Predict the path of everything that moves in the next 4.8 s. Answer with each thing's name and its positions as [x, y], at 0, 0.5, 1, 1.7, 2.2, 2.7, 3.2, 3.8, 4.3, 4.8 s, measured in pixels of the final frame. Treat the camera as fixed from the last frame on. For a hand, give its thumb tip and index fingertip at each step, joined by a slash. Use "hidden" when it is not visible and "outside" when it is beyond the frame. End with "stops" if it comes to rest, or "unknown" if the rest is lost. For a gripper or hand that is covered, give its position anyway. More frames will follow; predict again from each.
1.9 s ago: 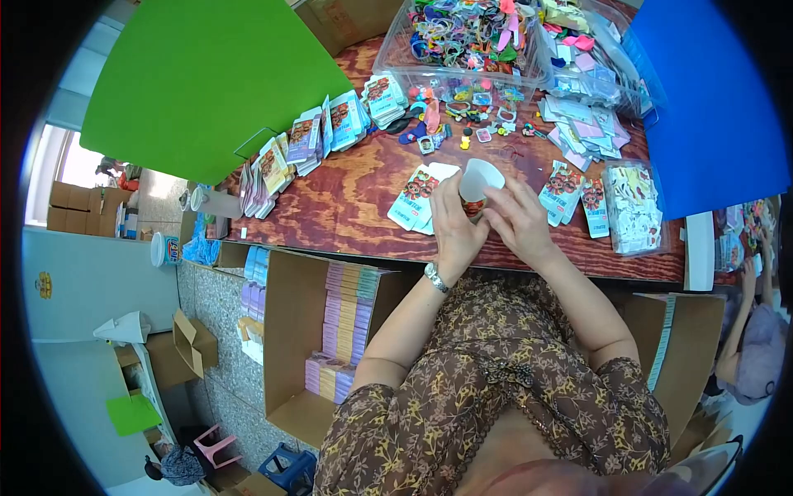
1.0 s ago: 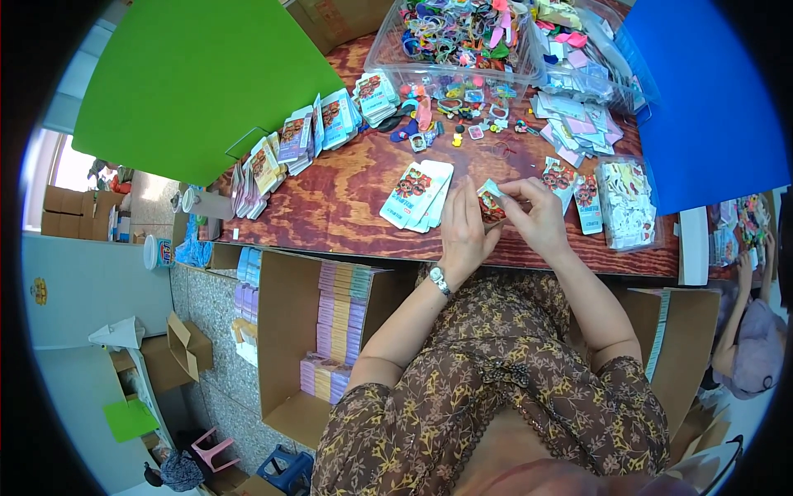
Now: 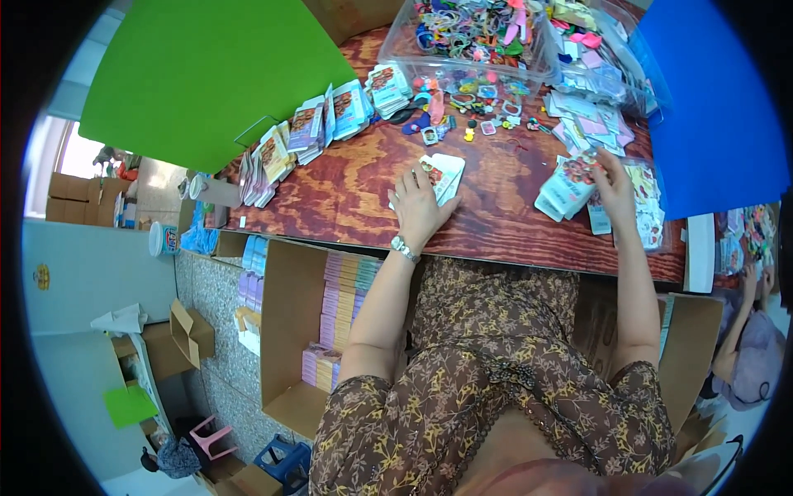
small teal printed carton: [571, 184] [601, 181] stops
small teal printed carton: [429, 176] [446, 172] [495, 196] [492, 204] [494, 196] [527, 171] stops
small teal printed carton: hidden hidden [424, 190] [424, 190] [424, 190] [435, 176] [444, 175] [479, 189] stops
left hand: [454, 201]/[414, 162] [464, 194]/[426, 163] [502, 216]/[488, 179] [501, 220]/[466, 170] [496, 215]/[466, 167] [451, 202]/[410, 166] [453, 200]/[412, 161] [485, 212]/[466, 176] [486, 216]/[453, 169] [483, 220]/[458, 170]
right hand: [593, 170]/[597, 150] [503, 202]/[502, 174] [512, 193]/[508, 178] [506, 203]/[500, 188] [504, 212]/[502, 185] [550, 173]/[552, 147] [492, 202]/[486, 176] [492, 201]/[487, 183] [492, 194]/[487, 181] [494, 214]/[489, 180]

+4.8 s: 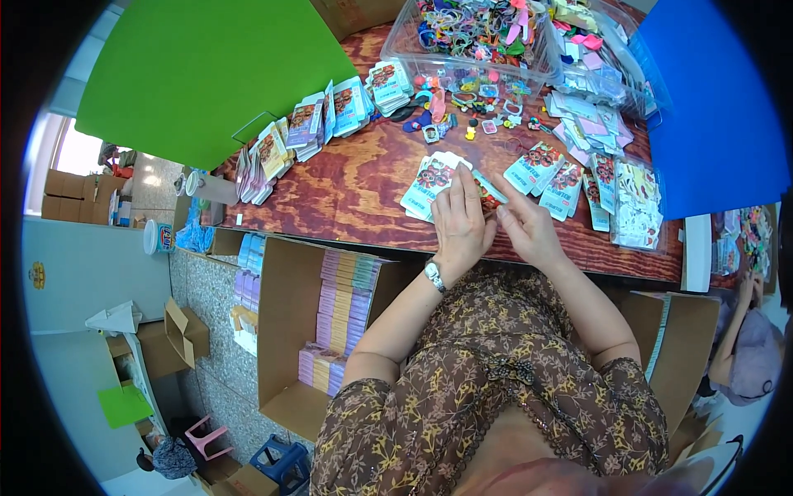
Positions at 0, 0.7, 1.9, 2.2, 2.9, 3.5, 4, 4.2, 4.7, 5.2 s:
small teal printed carton: [487, 192] [534, 168] [532, 157] stops
small teal printed carton: [426, 186] [442, 174] [491, 188] [487, 194] [493, 193] [537, 174] [531, 166] [530, 169] [537, 159] [488, 165]
stack of flat teal cartons: [431, 190] [431, 190] [431, 190] [431, 190] [431, 190] [438, 178] [426, 183] [393, 138] [376, 92] [376, 92]
left hand: [486, 218]/[463, 167] [459, 196]/[421, 160] [493, 213]/[483, 176] [493, 212]/[471, 171] [493, 213]/[477, 172] [462, 205]/[424, 167] [427, 183]/[403, 158] [383, 135]/[368, 121] [419, 114]/[414, 87] [509, 191]/[484, 145]
right hand: [498, 212]/[494, 178] [566, 168]/[567, 143] [505, 177]/[498, 173] [497, 189]/[496, 178] [509, 202]/[504, 176] [566, 171]/[567, 154] [558, 170]/[554, 156] [559, 170]/[556, 158] [563, 158]/[563, 146] [540, 135]/[544, 119]

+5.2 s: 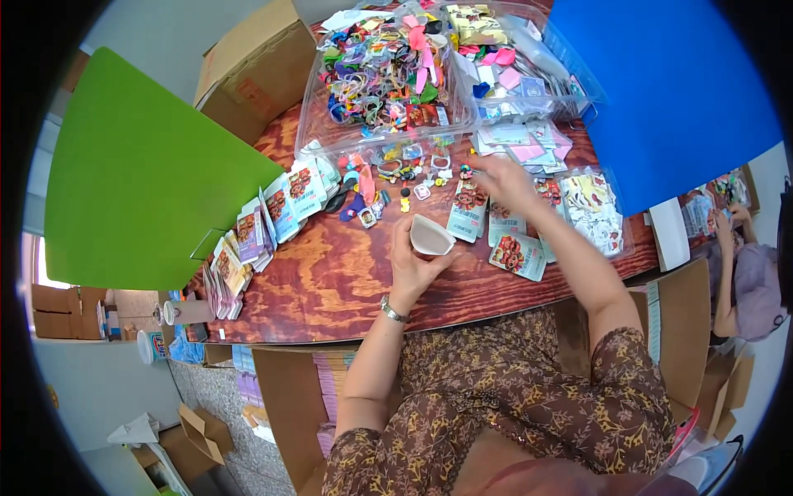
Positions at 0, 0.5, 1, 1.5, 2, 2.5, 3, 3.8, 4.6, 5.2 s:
small teal printed carton: [429, 238] [429, 248] [424, 241] [427, 244] [432, 246] [430, 251] [434, 257] [394, 271] [403, 254] [425, 258]
small clear patterned packet: hidden hidden hidden [504, 156] [469, 200] [433, 246] [434, 259] [392, 272] hidden hidden
pale lavender card packet: hidden hidden [499, 144] [490, 166] stops
left hand: [458, 254]/[421, 217] [446, 259]/[415, 238] [448, 254]/[411, 234] [450, 256]/[415, 239] [451, 257]/[414, 238] [452, 264]/[419, 246] [447, 272]/[415, 247] [413, 279]/[374, 263] [422, 266]/[385, 254] [441, 272]/[408, 244]
right hand: [475, 182]/[476, 162] [510, 157]/[507, 152] [516, 145]/[505, 125] [513, 168]/[496, 150] [489, 199]/[480, 176] [451, 247]/[444, 233] [454, 260]/[445, 251] [385, 215]/[380, 195] [405, 233]/[394, 223] [432, 239]/[416, 230]

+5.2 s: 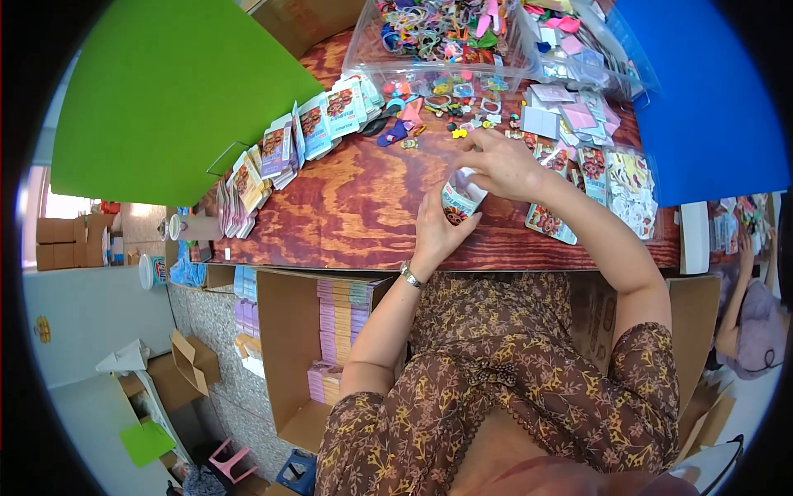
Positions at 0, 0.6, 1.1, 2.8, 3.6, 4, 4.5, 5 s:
small teal printed carton: [461, 198] [452, 193] [467, 196] [497, 194] [470, 204] [471, 216] [466, 213] [463, 212]
left hand: [475, 216]/[445, 180] [459, 206]/[435, 173] [478, 217]/[453, 177] [506, 213]/[482, 176] [474, 224]/[452, 197] [462, 228]/[458, 215] [460, 222]/[458, 207] [459, 222]/[448, 210]
right hand: [474, 178]/[459, 165] [563, 160]/[562, 146] [628, 190]/[630, 187] [515, 191]/[517, 181] [486, 217]/[478, 205] [488, 217]/[477, 205] [482, 213]/[472, 202] [480, 217]/[470, 208]

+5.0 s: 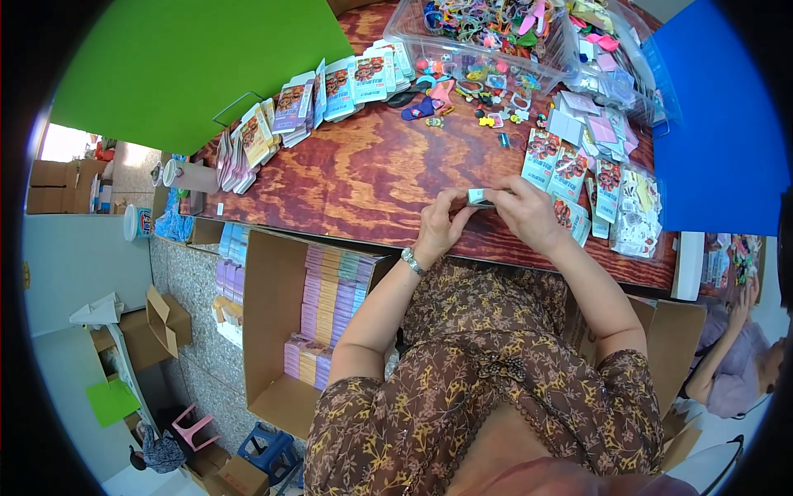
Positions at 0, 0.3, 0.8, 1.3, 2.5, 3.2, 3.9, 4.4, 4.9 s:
small teal printed carton: [540, 157] [540, 157] [540, 157] [545, 148] [485, 194] [477, 192] [456, 190] [455, 190] [471, 184]
small teal printed carton: [481, 197] [483, 199] [488, 198] [452, 179] [350, 202] stops
pale lavender card packet: [566, 128] [566, 128] [566, 128] [566, 128] [563, 121] [487, 185] [459, 183] hidden hidden
small teal trinket: [504, 140] [504, 140] [504, 140] [504, 140] [504, 140] [504, 140] [475, 140] hidden hidden
left hand: [472, 207]/[464, 194] [474, 208]/[472, 191] [478, 208]/[476, 187] [437, 194]/[435, 167] [494, 220]/[472, 178] [489, 214]/[464, 173] [468, 213]/[436, 173] [468, 212]/[437, 172] [481, 209]/[450, 166]
right hand: [497, 205]/[489, 194] [501, 215]/[489, 203] [508, 207]/[499, 183] [518, 191]/[517, 155] [568, 122]/[549, 101] [507, 192]/[503, 177] [473, 147]/[472, 129] [497, 127]/[496, 115] [482, 167]/[480, 158]

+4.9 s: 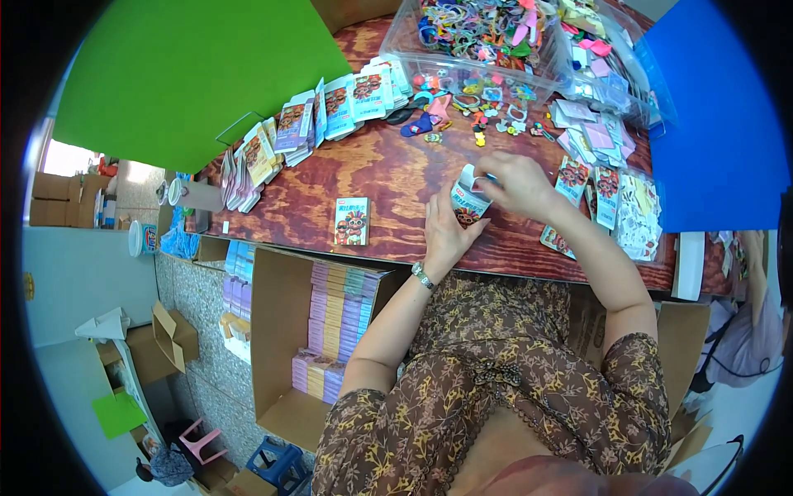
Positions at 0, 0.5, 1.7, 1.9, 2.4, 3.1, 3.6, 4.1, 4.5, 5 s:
small teal printed carton: [470, 198] [484, 201] [487, 202] [487, 202] [487, 202] [491, 201] [508, 200] [484, 199] [488, 212] [487, 216]
left hand: [480, 222]/[448, 181] [493, 223]/[472, 180] unknown
right hand: [479, 182]/[476, 173] [508, 213]/[502, 189] [624, 213]/[625, 203] [616, 220]/[621, 209] [614, 220]/[617, 212] [631, 208]/[629, 210] [582, 186]/[583, 185] [505, 210]/[506, 191] [505, 219]/[499, 206] [503, 224]/[497, 211]

